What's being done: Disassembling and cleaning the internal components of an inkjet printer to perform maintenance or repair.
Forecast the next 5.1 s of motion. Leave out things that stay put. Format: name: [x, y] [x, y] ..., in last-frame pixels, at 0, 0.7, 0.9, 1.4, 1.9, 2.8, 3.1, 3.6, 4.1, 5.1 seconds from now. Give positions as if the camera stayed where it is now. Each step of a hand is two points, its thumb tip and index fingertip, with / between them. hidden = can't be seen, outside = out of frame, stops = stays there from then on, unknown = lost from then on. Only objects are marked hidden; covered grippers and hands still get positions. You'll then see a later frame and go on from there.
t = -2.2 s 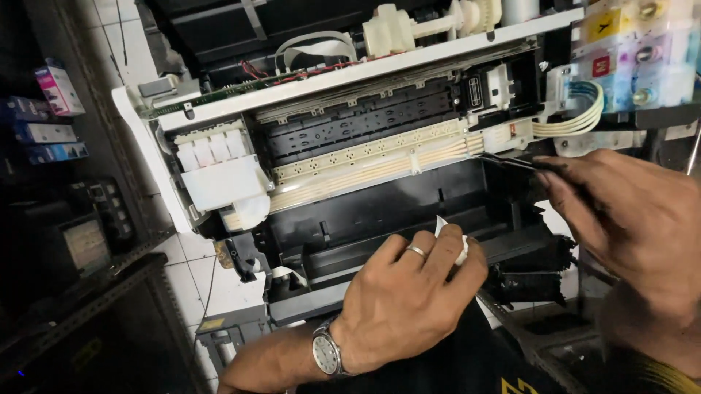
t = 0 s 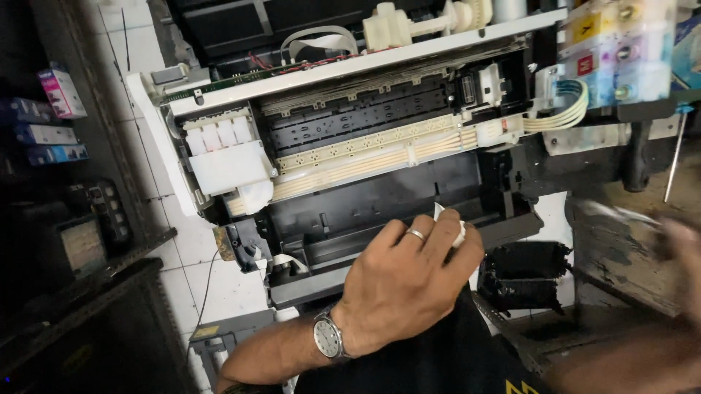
metal tweezers: [624, 216] [534, 310] [518, 323] [650, 247] hidden hidden hidden hidden hidden hidden
crumpled white tissue: [450, 225] [514, 338] [510, 366] [426, 328] [433, 320] hidden hidden hidden hidden hidden
white print head carriage: [228, 160] [228, 160] [228, 160] [228, 160] [228, 160] [228, 160] [224, 143] [245, 143] [484, 87] [524, 86]
left hand: [459, 243]/[464, 230] [484, 360]/[548, 351] [485, 368]/[536, 373] [406, 333]/[425, 331] [434, 327]/[401, 313] [289, 249]/[235, 210] [277, 223]/[208, 199] [250, 245]/[211, 203] [532, 161]/[469, 125] [540, 81]/[538, 78]
right hand: [655, 221]/[666, 217] [560, 319]/[547, 311] [535, 331]/[518, 317] [677, 269]/[676, 276] [679, 181]/outside [679, 142]/[663, 116] [521, 245]/[578, 207] [550, 251]/[586, 216] [546, 243]/[589, 211] [560, 231]/[577, 216]

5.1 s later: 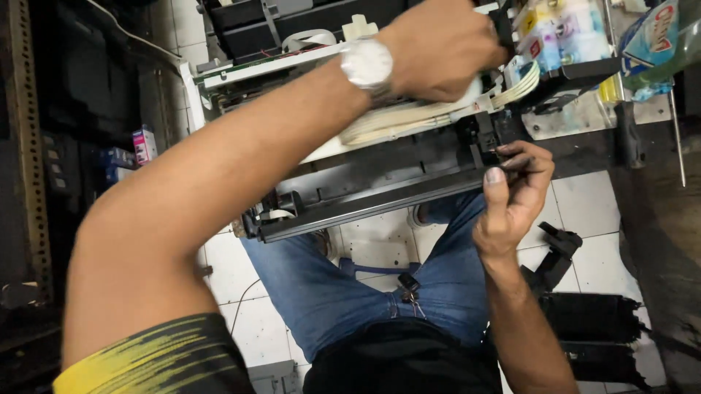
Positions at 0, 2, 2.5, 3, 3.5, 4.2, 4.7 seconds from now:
white print head carriage: [469, 88] [261, 124] stops
left hand: [462, 67]/[462, 67] [285, 275]/[273, 268] [298, 308]/[298, 304] [265, 264]/[256, 254] [254, 257]/[252, 245] [311, 113]/[323, 72] [255, 121]/[271, 92]

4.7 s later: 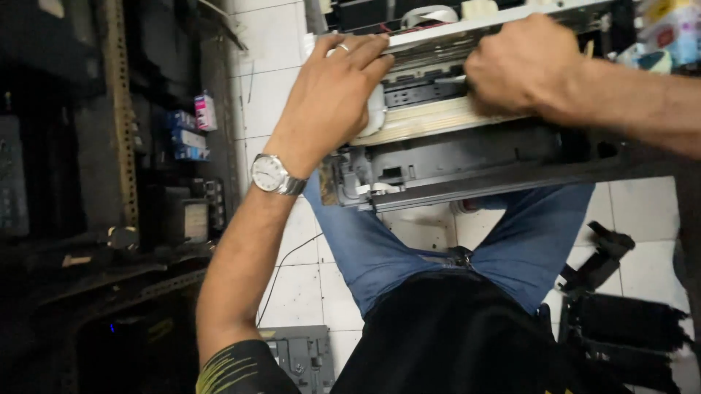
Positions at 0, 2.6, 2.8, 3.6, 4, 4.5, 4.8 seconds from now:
white print head carriage: [375, 107] [375, 107] [375, 107] [452, 83] stops
left hand: [365, 83]/[387, 54] [349, 111]/[309, 105] [354, 101]/[316, 110] [461, 106]/[424, 127] [397, 156]/[392, 161] [393, 183]/[394, 174] [343, 211]/[348, 195]

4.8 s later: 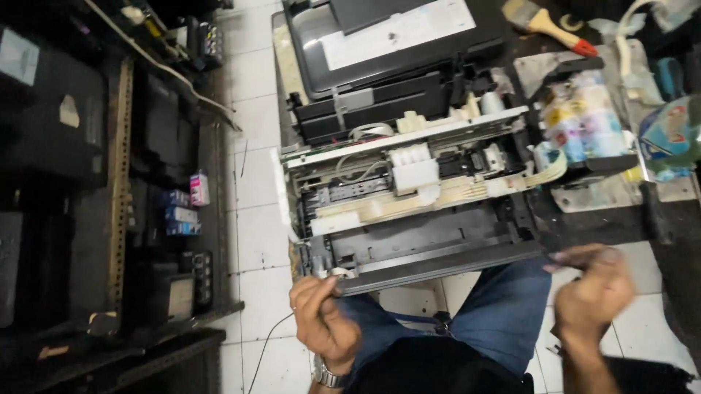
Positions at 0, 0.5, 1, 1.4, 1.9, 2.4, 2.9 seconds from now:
left hand: [331, 292]/[335, 278] [339, 303]/[319, 286] [354, 303]/[343, 285] [355, 306]/[344, 296] [345, 305]/[332, 288] [347, 308]/[334, 288] [351, 308]/[339, 285]
right hand: [613, 251]/[570, 254] [513, 234]/[512, 220] [514, 228]/[510, 230] [517, 238]/[510, 233] [509, 248]/[506, 252] [514, 255]/[513, 259] [534, 256]/[532, 266]

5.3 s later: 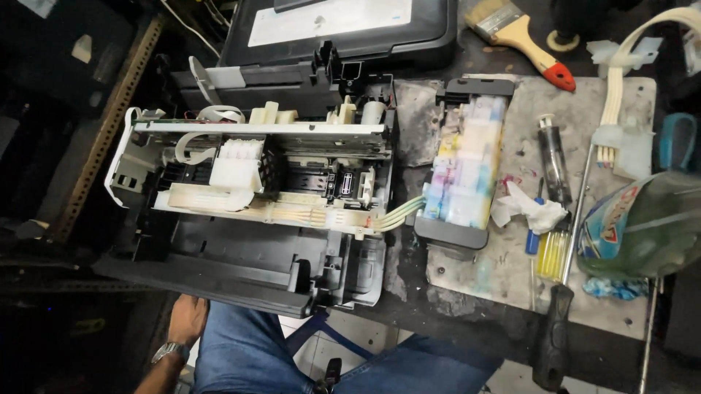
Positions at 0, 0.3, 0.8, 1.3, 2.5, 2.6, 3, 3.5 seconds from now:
black plastic printer cover: outside outside outside outside [18, 112] [25, 111] [71, 122] [68, 125]
left hand: [204, 297]/[203, 292] [198, 287]/[199, 287] [204, 348]/[216, 338] outside/[91, 386] [26, 181]/[41, 174] [27, 161]/[49, 159] [33, 147]/[59, 136] [22, 153]/[66, 138]

